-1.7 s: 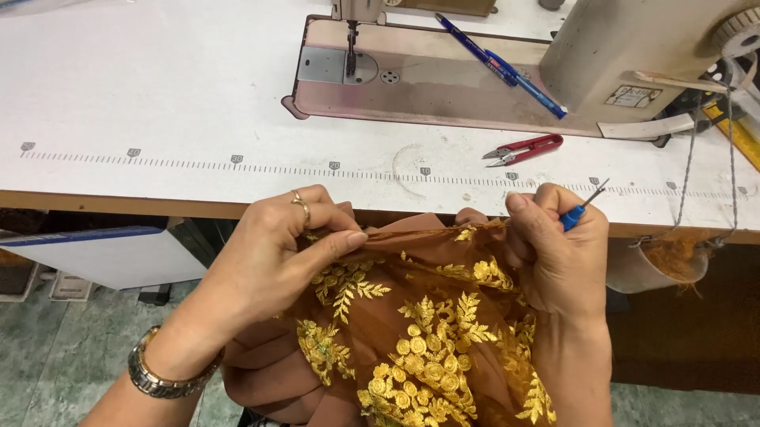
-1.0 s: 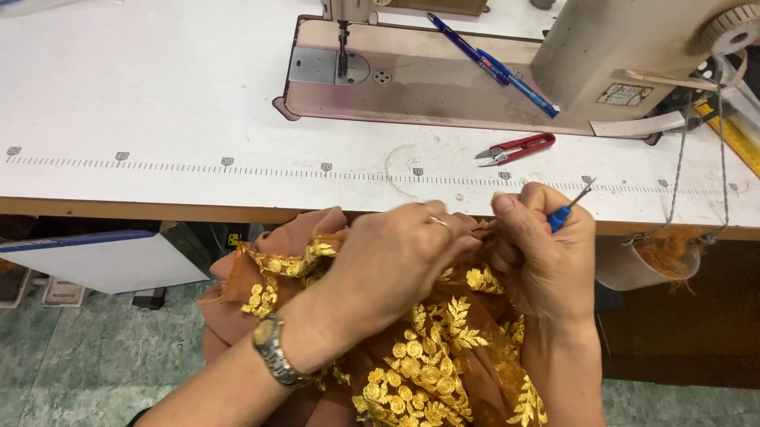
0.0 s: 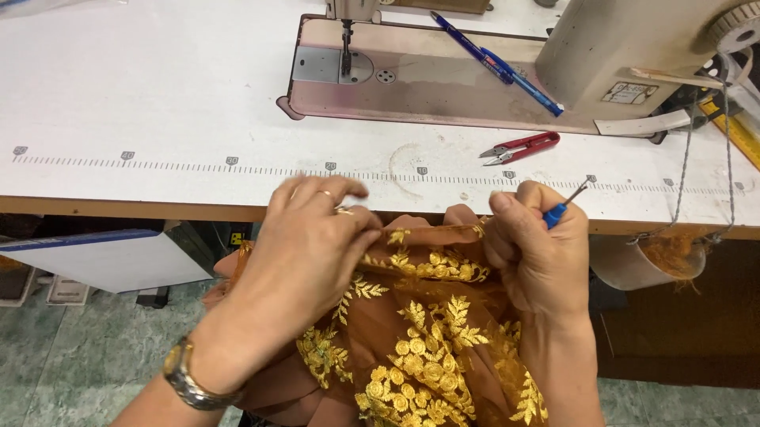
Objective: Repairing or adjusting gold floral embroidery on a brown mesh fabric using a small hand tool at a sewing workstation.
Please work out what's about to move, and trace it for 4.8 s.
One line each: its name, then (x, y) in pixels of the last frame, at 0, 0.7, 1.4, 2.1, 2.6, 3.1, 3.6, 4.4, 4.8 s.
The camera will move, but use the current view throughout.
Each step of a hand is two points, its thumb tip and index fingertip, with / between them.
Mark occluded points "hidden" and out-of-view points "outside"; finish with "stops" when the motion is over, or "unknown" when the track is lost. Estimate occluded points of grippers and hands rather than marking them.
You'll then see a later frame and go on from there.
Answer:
blue-handled seam ripper: (555, 215) (575, 211) (483, 231) (544, 225) (538, 226) (562, 222) (545, 227) (557, 221) (562, 224)
left hand: (377, 243)/(378, 233) (439, 243)/(435, 238) (439, 239)/(416, 241) (363, 210)/(362, 217) (395, 239)/(400, 237) (367, 239)/(342, 258) (473, 252)/(444, 262) (383, 241)/(378, 190) (393, 236)/(403, 229)
right hand: (496, 200)/(540, 237) (551, 179)/(538, 220) (444, 214)/(480, 253) (505, 186)/(529, 253) (499, 192)/(516, 250) (525, 191)/(552, 255) (506, 193)/(518, 256) (520, 179)/(525, 256) (527, 181)/(534, 256)

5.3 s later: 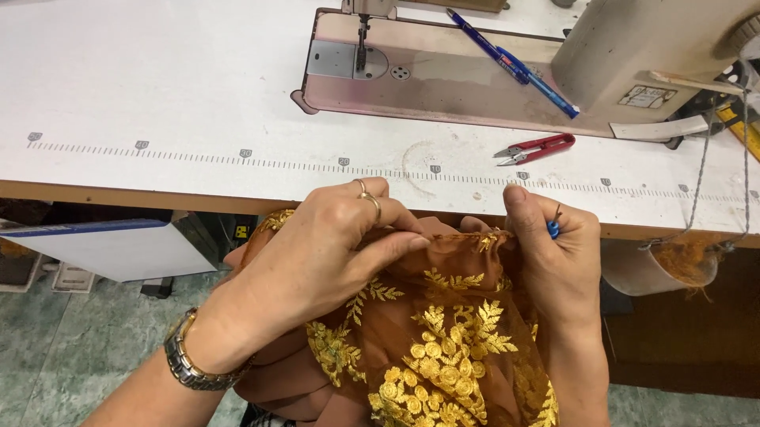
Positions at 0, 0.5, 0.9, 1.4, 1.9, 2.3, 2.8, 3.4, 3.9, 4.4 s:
blue-handled seam ripper: (553, 228) (567, 227) (548, 227) (547, 232) (564, 225) (543, 227) (548, 229) (559, 218) (498, 243) (535, 243)
left hand: (424, 247)/(416, 246) (362, 237)/(358, 248) (304, 206)/(302, 199) (503, 250)/(470, 258) (409, 237)/(413, 244) (372, 244)/(376, 232) (498, 249)/(494, 239) (449, 239)/(446, 235) (443, 243)/(420, 256) (446, 250)/(424, 262)
right hand: (510, 187)/(521, 259) (520, 186)/(531, 256) (508, 194)/(536, 255) (503, 198)/(523, 257) (520, 193)/(549, 253) (499, 195)/(522, 258) (507, 196)/(518, 258) (544, 187)/(518, 229) (463, 218)/(473, 248) (487, 205)/(509, 259)

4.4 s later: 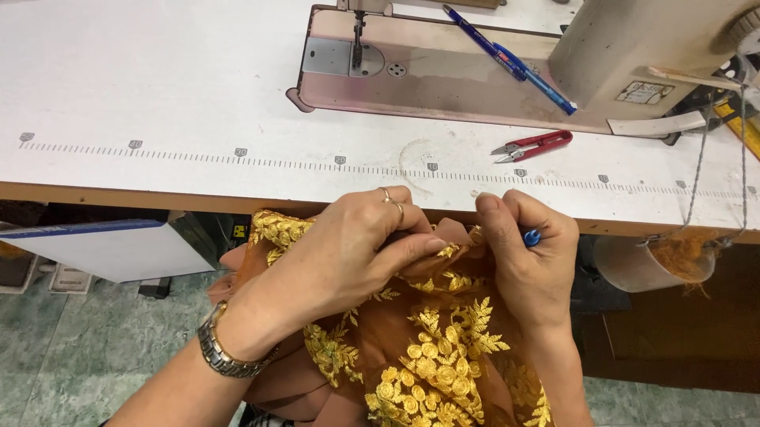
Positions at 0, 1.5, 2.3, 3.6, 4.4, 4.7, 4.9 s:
blue-handled seam ripper: (532, 237) (571, 231) (547, 234) (574, 233) (583, 238) (568, 238) (579, 234)
left hand: (443, 245)/(422, 258) (379, 248)/(380, 239) (428, 252)/(433, 240) (369, 198)/(380, 182) (471, 232)/(468, 239) (481, 247)/(465, 268) (455, 245)/(421, 264)
right hand: (484, 200)/(506, 254) (532, 187)/(539, 246) (496, 195)/(522, 252) (513, 193)/(554, 249) (522, 194)/(561, 253) (508, 195)/(551, 253) (517, 190)/(559, 249)

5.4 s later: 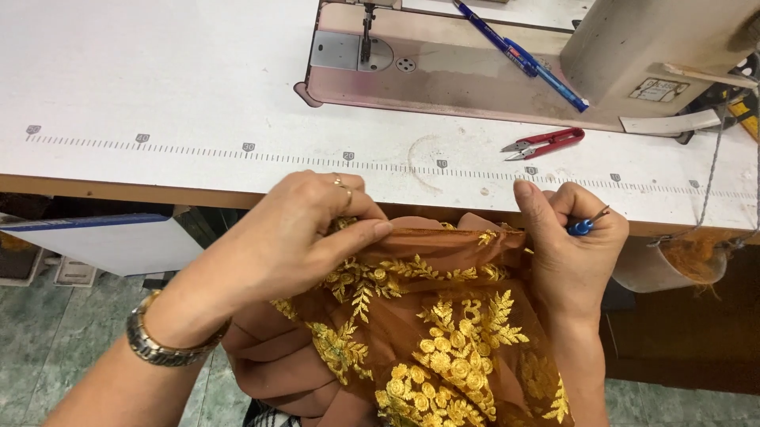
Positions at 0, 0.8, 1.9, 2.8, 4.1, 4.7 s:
brown mesh garment with gold floral embroidery: (406, 320) (400, 319) (408, 322) (411, 345) (406, 323) (408, 324)
blue-handled seam ripper: (582, 227) (591, 227) (584, 230) (585, 229) (543, 220) (547, 225)
left hand: (392, 228)/(391, 233) (302, 221)/(313, 228) (481, 239)/(479, 231) (524, 262)/(508, 242) (467, 231)/(462, 231) (463, 224)/(444, 246)
right hand: (521, 187)/(562, 242) (533, 187)/(572, 243) (524, 190)/(566, 245) (523, 189)/(561, 244) (517, 186)/(509, 221) (518, 192)/(518, 243)

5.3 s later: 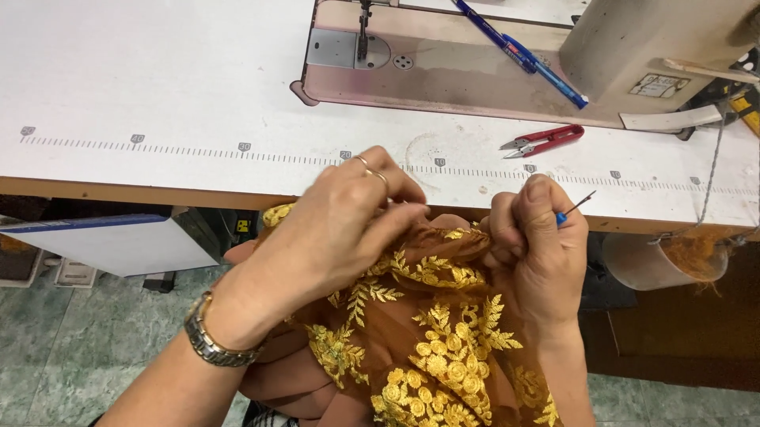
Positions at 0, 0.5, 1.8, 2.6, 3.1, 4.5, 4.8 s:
blue-handled seam ripper: (560, 218) (567, 221) (586, 219) (576, 221) (554, 226) (602, 217) (601, 217)
left hand: (421, 212)/(410, 209) (406, 264)/(396, 259) (445, 245)/(421, 253) (465, 243)/(456, 244) (452, 245)/(449, 232) (356, 259)/(352, 252) (359, 248)/(356, 248)
right hand: (538, 183)/(533, 234) (539, 185)/(539, 236) (566, 182)/(554, 234) (552, 187)/(541, 237) (521, 198)/(526, 240) (588, 190)/(567, 240) (583, 191)/(565, 239)

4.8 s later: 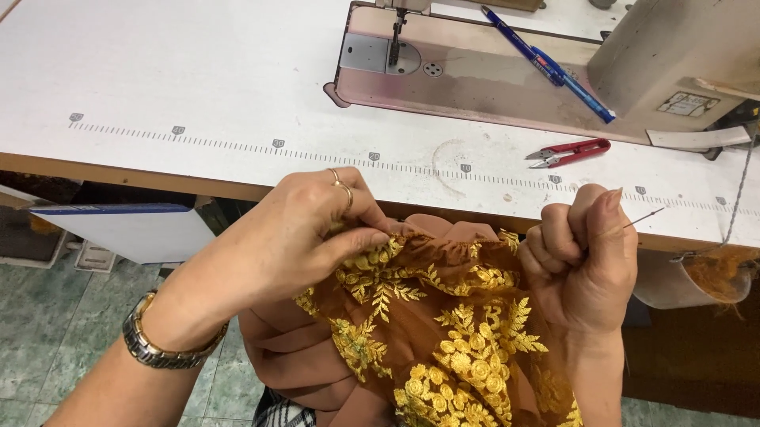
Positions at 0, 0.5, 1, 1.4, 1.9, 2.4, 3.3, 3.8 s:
blue-handled seam ripper: (627, 225) (621, 225) (669, 229) (655, 230) (660, 231) (665, 233) (657, 232) (694, 238)
left hand: (384, 244)/(380, 244) (394, 240)/(394, 244) (351, 234)/(351, 243) (374, 249)/(384, 247) (363, 245)/(356, 261) (432, 235)/(429, 244) (399, 239)/(394, 245) (339, 228)/(334, 243)
right hand: (611, 199)/(589, 246) (604, 198)/(585, 246) (664, 198)/(631, 249) (645, 202)/(615, 252) (649, 203)/(622, 254) (657, 202)/(619, 253) (644, 196)/(619, 248) (691, 208)/(657, 261)

